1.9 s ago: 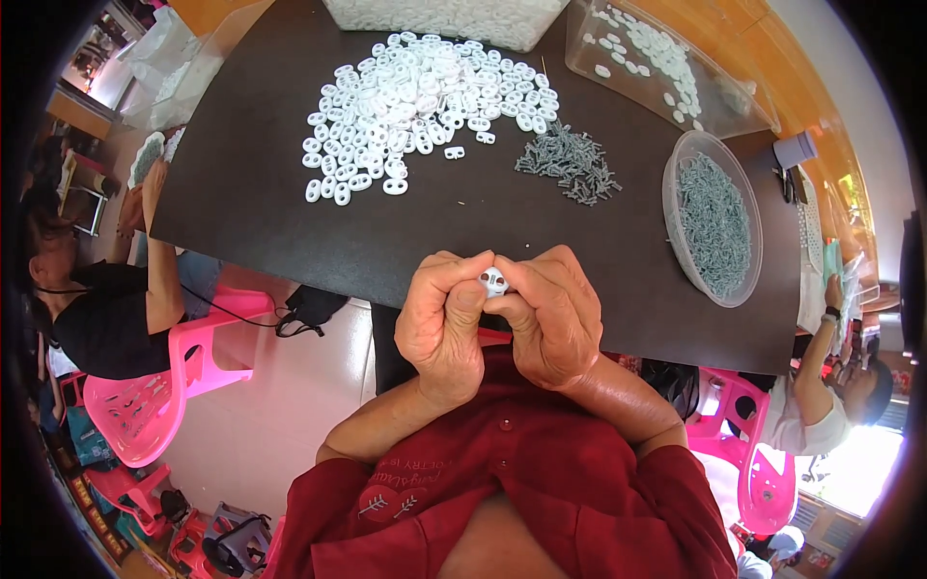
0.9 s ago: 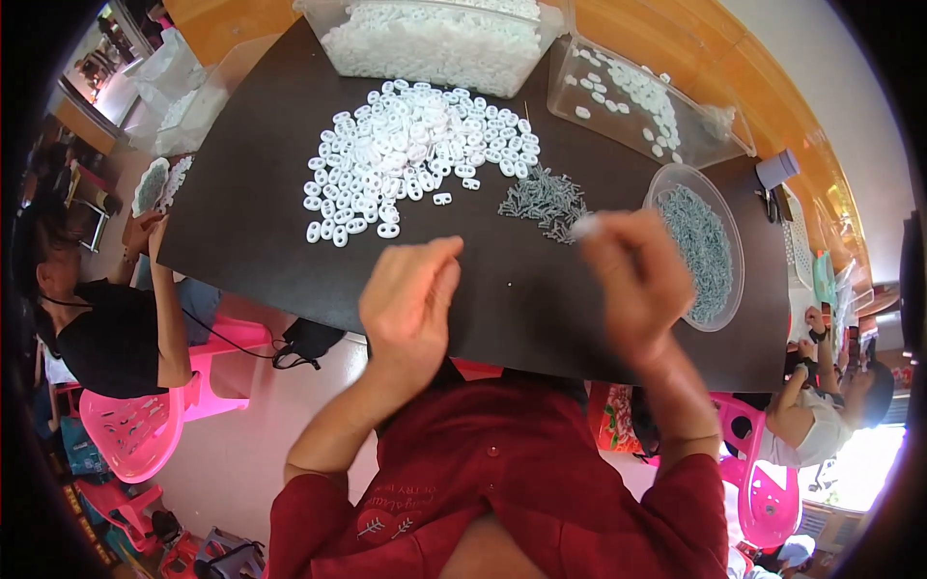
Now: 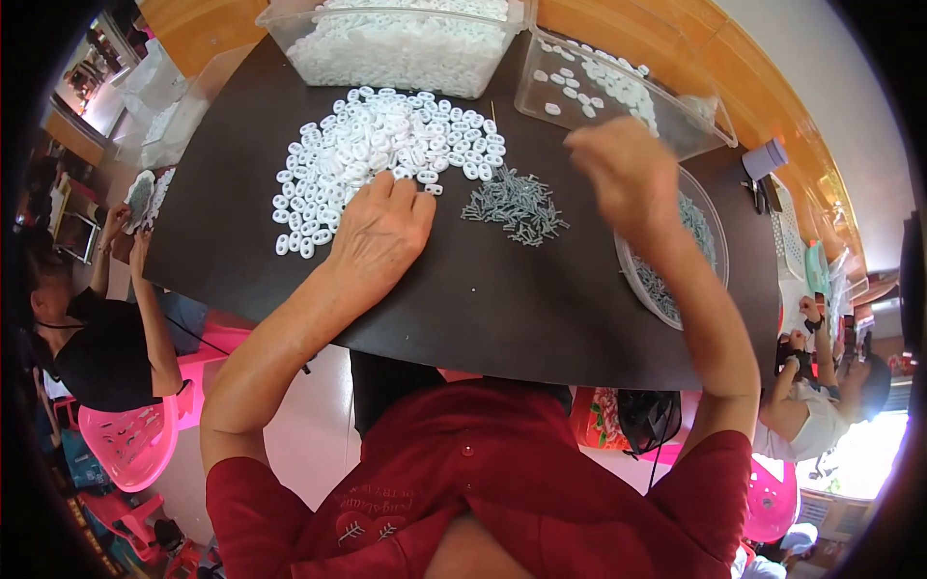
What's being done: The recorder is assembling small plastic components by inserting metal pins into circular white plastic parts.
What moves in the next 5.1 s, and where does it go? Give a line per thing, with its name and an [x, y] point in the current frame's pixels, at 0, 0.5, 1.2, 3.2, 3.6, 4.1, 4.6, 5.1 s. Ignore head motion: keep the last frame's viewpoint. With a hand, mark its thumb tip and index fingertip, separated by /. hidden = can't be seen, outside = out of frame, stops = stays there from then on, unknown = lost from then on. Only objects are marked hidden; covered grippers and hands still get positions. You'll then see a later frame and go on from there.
small white plastic insert: hidden hidden hidden [450, 300] [450, 301] [447, 297] [433, 287] [415, 277]
small gray metal pin: hidden hidden hidden [463, 296] [458, 297] [459, 292] [445, 283] [426, 272]
left hand: [409, 225]/[412, 217] [424, 275]/[427, 266] [429, 265]/[431, 255] [452, 298]/[456, 290] [454, 300]/[453, 296] [448, 298]/[452, 285] [432, 287]/[437, 276] [410, 282]/[416, 267]
right hand: [587, 152]/[583, 137] [568, 228]/[558, 219] [541, 208]/[525, 194] [474, 298]/[476, 284] [466, 299]/[468, 288] [469, 290]/[467, 287] [467, 273]/[465, 264] [445, 169]/[445, 166]

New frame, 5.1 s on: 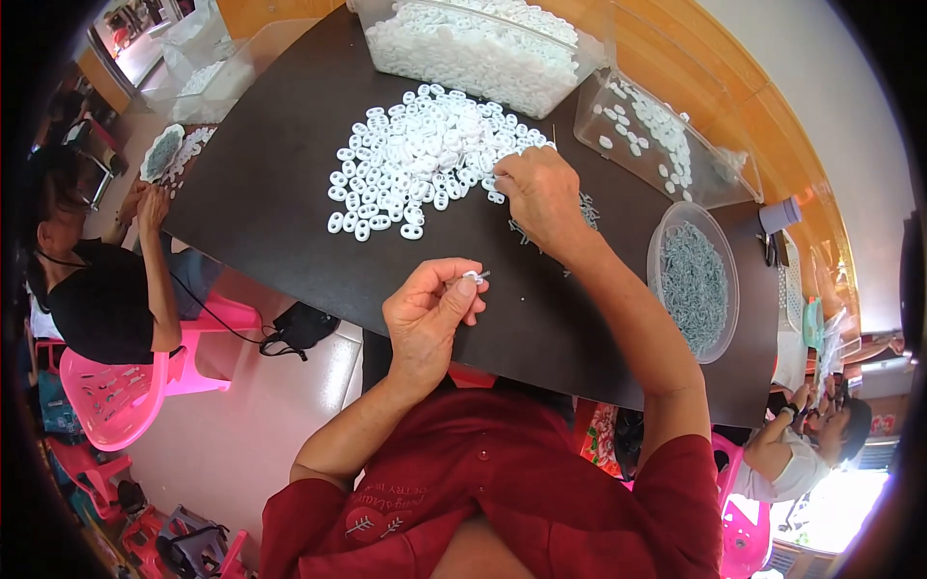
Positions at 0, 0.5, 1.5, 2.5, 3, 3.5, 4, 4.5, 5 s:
small white plastic insert: [472, 276] [471, 278] [498, 290] hidden hidden hidden hidden hidden [505, 314]
white oval plastic shell: hidden hidden [528, 298] [523, 295] [521, 293] [519, 295] [511, 298] stops
small gray metal pin: [484, 274] [484, 275] [509, 284] [511, 305] [509, 304] [508, 305] hidden hidden hidden
left hand: [468, 280]/[473, 267] [468, 282]/[474, 267] [493, 291]/[500, 281] [500, 309]/[500, 299] [499, 309]/[499, 299] [498, 309]/[498, 299] [496, 309]/[495, 299] [497, 307]/[498, 285] [495, 309]/[498, 285]
right hand: [503, 179]/[504, 177] [491, 187]/[496, 186] [531, 300]/[526, 277] [533, 303]/[531, 280] [532, 300]/[528, 280] [531, 298]/[522, 283] [522, 303]/[517, 284] [519, 312]/[514, 291] [510, 321]/[512, 288]

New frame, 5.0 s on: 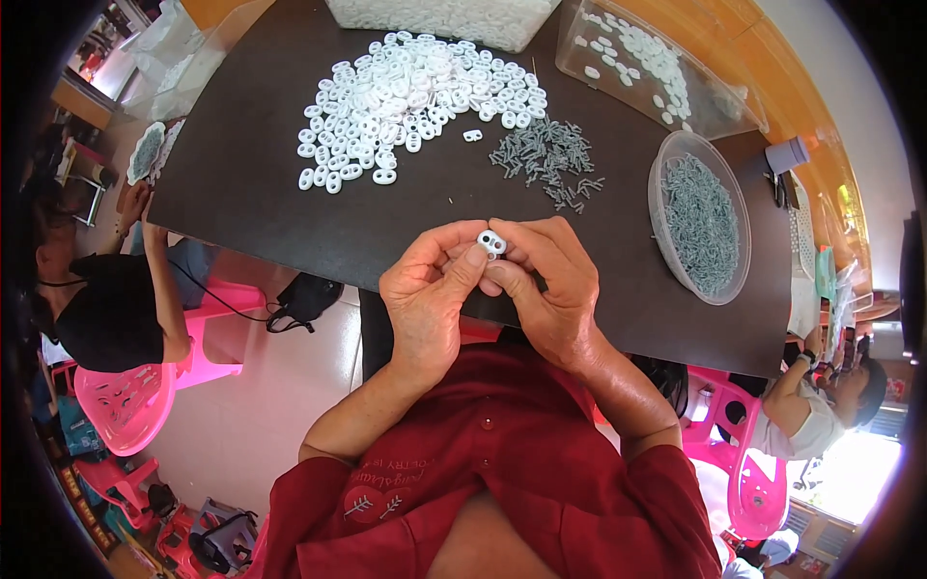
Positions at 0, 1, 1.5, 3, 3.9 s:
small white plastic insert: [491, 255] [490, 256] [492, 266] [474, 267] hidden
white oval plastic shell: [491, 242] [490, 243] [492, 256] [470, 252] [486, 258]
left hand: [480, 250]/[481, 224] [477, 257]/[482, 219] [480, 275]/[482, 234] [445, 263]/[452, 241] [469, 261]/[478, 248]
right hand: [499, 263]/[496, 226] [489, 267]/[499, 228] [492, 270]/[501, 235] [463, 274]/[478, 235] [480, 261]/[488, 240]

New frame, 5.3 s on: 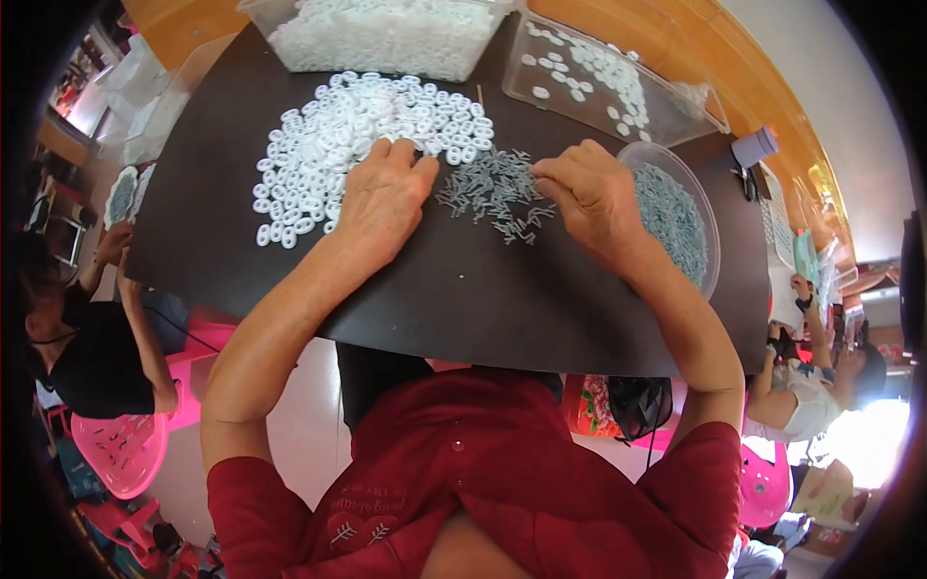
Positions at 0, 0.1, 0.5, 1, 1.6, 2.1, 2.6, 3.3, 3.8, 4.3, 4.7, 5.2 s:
small white plastic insert: hidden hidden hidden [423, 278] [426, 293] [422, 291] [422, 289] [435, 252] [440, 238] [436, 236] [432, 258] [428, 267]
small gray metal pin: hidden hidden hidden hidden hidden hidden hidden [476, 245] [484, 235] [492, 227] [455, 259] [453, 262]
left hand: [405, 193]/[416, 181] [411, 189]/[419, 180] [405, 246]/[415, 240] [421, 282]/[425, 271] [440, 299]/[437, 289] [434, 299]/[433, 285] [437, 294]/[439, 281] [468, 248]/[464, 254] [465, 237]/[458, 235] [445, 242]/[444, 230] [444, 261]/[449, 246] [445, 266]/[451, 260]
right hand: [546, 183]/[544, 174] [568, 182]/[566, 173] [571, 218]/[568, 205] [527, 252]/[518, 241] [524, 235]/[519, 232] [525, 224]/[524, 216] [508, 232]/[507, 230] [481, 256]/[481, 255] [497, 211]/[497, 210] [504, 234]/[502, 222] [469, 261]/[471, 233] [463, 266]/[468, 240]

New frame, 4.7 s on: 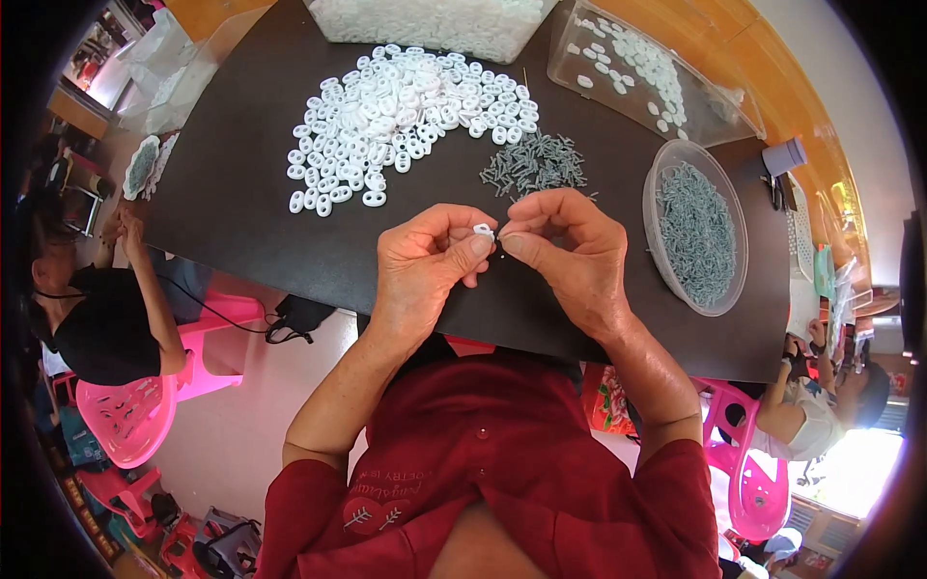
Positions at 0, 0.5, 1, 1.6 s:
left hand: [488, 239]/[492, 224] [488, 244]/[494, 239] [481, 248]/[489, 236] [483, 251]/[486, 242]
right hand: [512, 240]/[516, 212] [506, 246]/[513, 219] [506, 251]/[505, 222] [502, 245]/[501, 242]

